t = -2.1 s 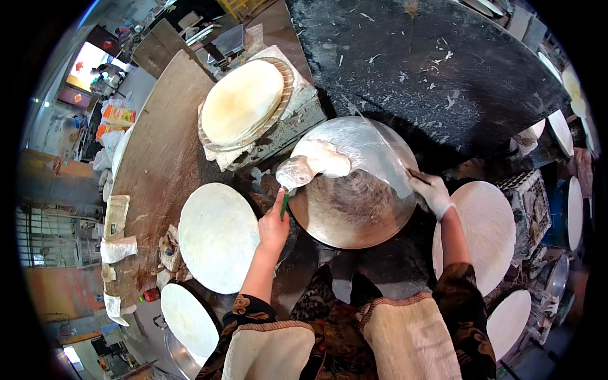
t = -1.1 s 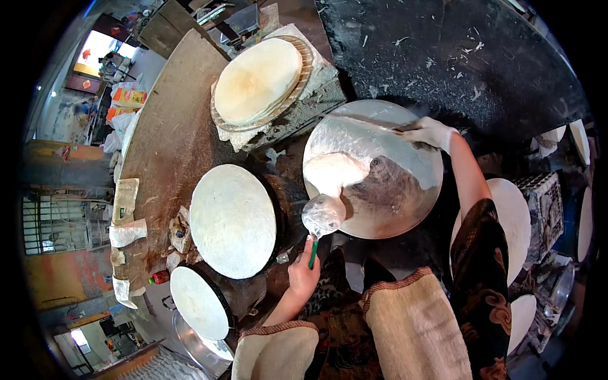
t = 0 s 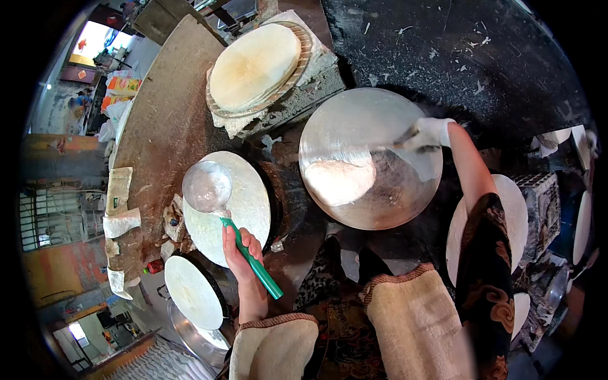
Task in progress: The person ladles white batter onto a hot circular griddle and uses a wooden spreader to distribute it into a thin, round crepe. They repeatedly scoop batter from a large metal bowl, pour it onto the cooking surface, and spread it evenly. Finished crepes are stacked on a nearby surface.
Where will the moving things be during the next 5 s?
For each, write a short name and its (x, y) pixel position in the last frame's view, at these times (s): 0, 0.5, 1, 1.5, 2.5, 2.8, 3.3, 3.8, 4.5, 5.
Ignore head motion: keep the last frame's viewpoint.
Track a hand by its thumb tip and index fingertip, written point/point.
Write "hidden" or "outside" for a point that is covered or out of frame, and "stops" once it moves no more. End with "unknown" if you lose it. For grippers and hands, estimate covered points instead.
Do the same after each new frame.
metal ladle with green handle: (221, 211) (222, 232) (189, 234) (166, 246) (189, 237) (218, 226) (229, 228) (255, 231) (311, 200) (333, 154)
long flat wooden spreader: (366, 150) (360, 158) (402, 201) (362, 180) (369, 195) (395, 184) (391, 189) (418, 180) (433, 165) (422, 187)
left hand: (225, 229)/(230, 218) (228, 248)/(231, 232) (194, 248)/(197, 228) (171, 259)/(174, 240) (190, 253)/(198, 233) (216, 243)/(228, 221) (228, 245)/(242, 222) (255, 244)/(266, 226) (307, 206)/(314, 205) (336, 160)/(335, 162)
right hand: (409, 152)/(412, 151) (407, 147)/(411, 148) (445, 261)/(446, 251) (372, 238)/(383, 230) (385, 239)/(393, 238) (406, 220)/(413, 216) (413, 232)/(420, 227) (397, 213)/(404, 201) (428, 194)/(426, 187) (404, 231)/(409, 220)

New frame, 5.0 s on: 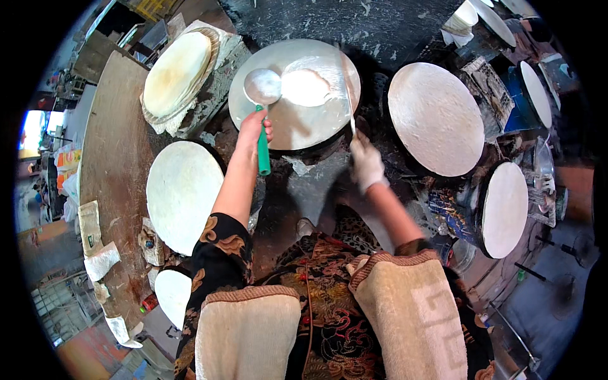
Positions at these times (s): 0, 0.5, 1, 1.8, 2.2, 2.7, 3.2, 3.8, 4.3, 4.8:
metal ladle with green handle: (260, 105) (273, 103) (246, 98) (272, 179) (290, 237) (287, 293) (262, 346) (248, 373) (265, 375) (264, 377)
long flat wooden spreader: (349, 97) (312, 99) (310, 99) (358, 123) (413, 160) (287, 182) (253, 357) (257, 378) (274, 378) outside
thin round crepe: (173, 297) (173, 297) (173, 297) (173, 297) (173, 297) (173, 297) (173, 297) (173, 297) (173, 297) (193, 341)
left hand: (264, 110)/(265, 113) (280, 106)/(281, 109) (249, 102)/(257, 103) (272, 184)/(279, 181) (295, 258)/(305, 234) (292, 294)/(295, 292) (270, 345)/(274, 345) (256, 374)/(252, 370) (271, 375)/(280, 378) (269, 377)/outside
right hand: (352, 140)/(354, 133) (326, 139)/(327, 135) (332, 138)/(335, 130) (368, 193)/(364, 183) (418, 204)/(408, 216) (351, 214)/(342, 213) (282, 348)/(276, 341) (237, 262)/(239, 273) (202, 284)/(188, 270) (234, 294)/(221, 298)

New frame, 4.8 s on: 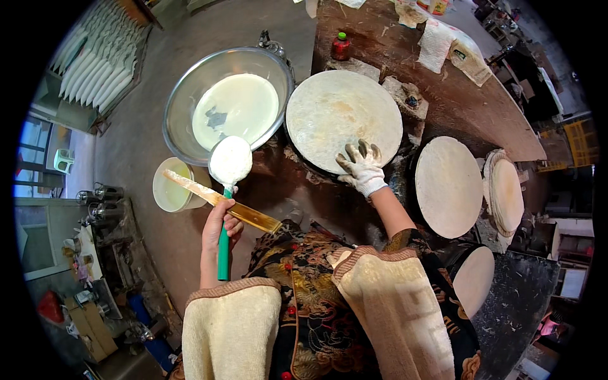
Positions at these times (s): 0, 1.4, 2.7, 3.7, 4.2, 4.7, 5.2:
metal ladle with green handle: (229, 188) (250, 164) (406, 144) (366, 133) (372, 132) (371, 110) (364, 97)
long flat wooden spreader: (222, 201) (236, 172) (397, 150) (356, 133) (398, 154) (373, 184) (368, 137)
thin round crepe: (343, 122) (439, 70) (508, 196) (508, 190) stops
left hand: (229, 197)/(223, 212) (249, 179)/(251, 173) (403, 153)/(401, 147) (368, 144)/(359, 150) (367, 132)/(365, 139) (364, 116)/(368, 112) (338, 95)/(361, 93)
right hand: (342, 178)/(339, 158) (480, 81)/(486, 83) (490, 214)/(490, 218) (436, 180)/(435, 176) (384, 188)/(373, 189) (358, 213)/(359, 209) (335, 166)/(339, 166)

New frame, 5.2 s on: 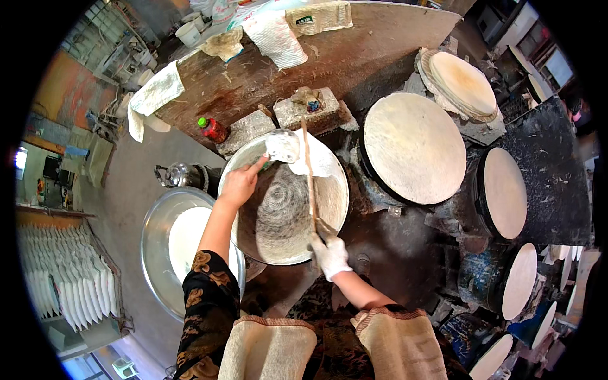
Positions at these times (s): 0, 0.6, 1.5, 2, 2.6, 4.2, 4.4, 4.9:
metal ladle with green handle: (273, 155) (251, 163) (223, 209) (227, 238) (248, 261) (230, 320) (233, 318) (240, 323)
long flat wooden spreader: (311, 182) (287, 178) (334, 176) (308, 178) (269, 170) (300, 208) (267, 209) (280, 213)
left hand: (253, 176)/(266, 157) (239, 187)/(243, 166) (223, 237)/(215, 216) (236, 263)/(221, 245) (264, 281)/(245, 270) (232, 315)/(234, 320) (235, 315)/(238, 322) (239, 321)/(242, 327)
right hand: (310, 238)/(315, 229) (289, 231)/(294, 220) (348, 193)/(345, 187) (335, 188)/(333, 183) (316, 168)/(312, 165) (344, 164)/(337, 163) (304, 177)/(300, 175) (314, 175)/(312, 169)

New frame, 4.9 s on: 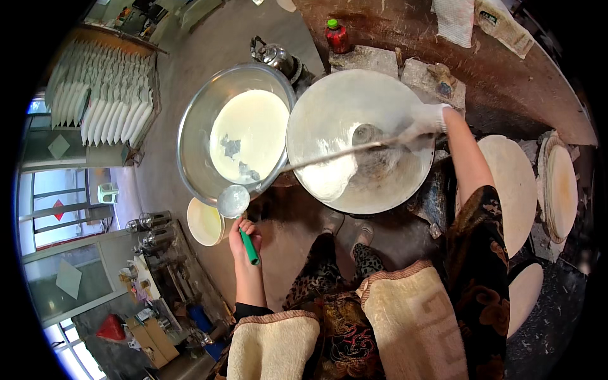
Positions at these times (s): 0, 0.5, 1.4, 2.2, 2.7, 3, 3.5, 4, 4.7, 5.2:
metal ladle with green handle: (238, 218) (232, 201) (220, 199) (242, 175) (250, 173) (252, 174) (269, 176) (291, 195) (303, 170) (332, 138)
long flat wooden spreader: (350, 151) (350, 187) (358, 178) (401, 165) (395, 159) (400, 149) (414, 119) (389, 144) (392, 145) (366, 154)
left hand: (238, 216)/(237, 224) (231, 200)/(230, 214) (220, 201)/(221, 203) (239, 184)/(245, 177) (246, 181)/(256, 172) (248, 185)/(261, 174) (262, 187)/(271, 182) (284, 202)/(296, 200) (299, 174)/(305, 174) (337, 147)/(337, 148)
right hand: (406, 144)/(406, 138) (390, 254)/(392, 243) (363, 227)/(373, 222) (407, 209)/(411, 208) (407, 194)/(411, 191) (421, 200)/(426, 199) (428, 168)/(435, 165) (379, 179)/(381, 169) (394, 180)/(399, 169) (353, 205)/(363, 192)

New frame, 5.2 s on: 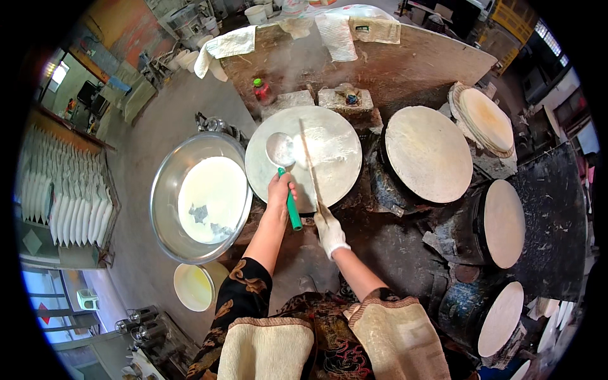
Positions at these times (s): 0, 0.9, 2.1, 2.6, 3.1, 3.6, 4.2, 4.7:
metal ladle with green handle: (281, 168) (225, 144) (403, 303) (431, 312) (432, 311) (413, 283) (372, 193) (368, 169)
long flat wooden spreader: (312, 171) (284, 185) (394, 303) (424, 313) (424, 313) (405, 281) (363, 198) (362, 176)
thin round crepe: hidden hidden outside outside outside (513, 357) (532, 147) (494, 118)
left hand: (287, 174)/(287, 175) (219, 155)/(231, 143) (396, 311)/(404, 299) (426, 320)/(430, 309) (426, 319)/(431, 309) (409, 298)/(413, 285) (373, 210)/(375, 198) (368, 181)/(367, 172)
right hand: (318, 215)/(322, 203) (316, 217)/(315, 206) (445, 376)/outside outside outside (529, 355)/(528, 358) (558, 149)/(561, 155) (492, 140)/(489, 145)

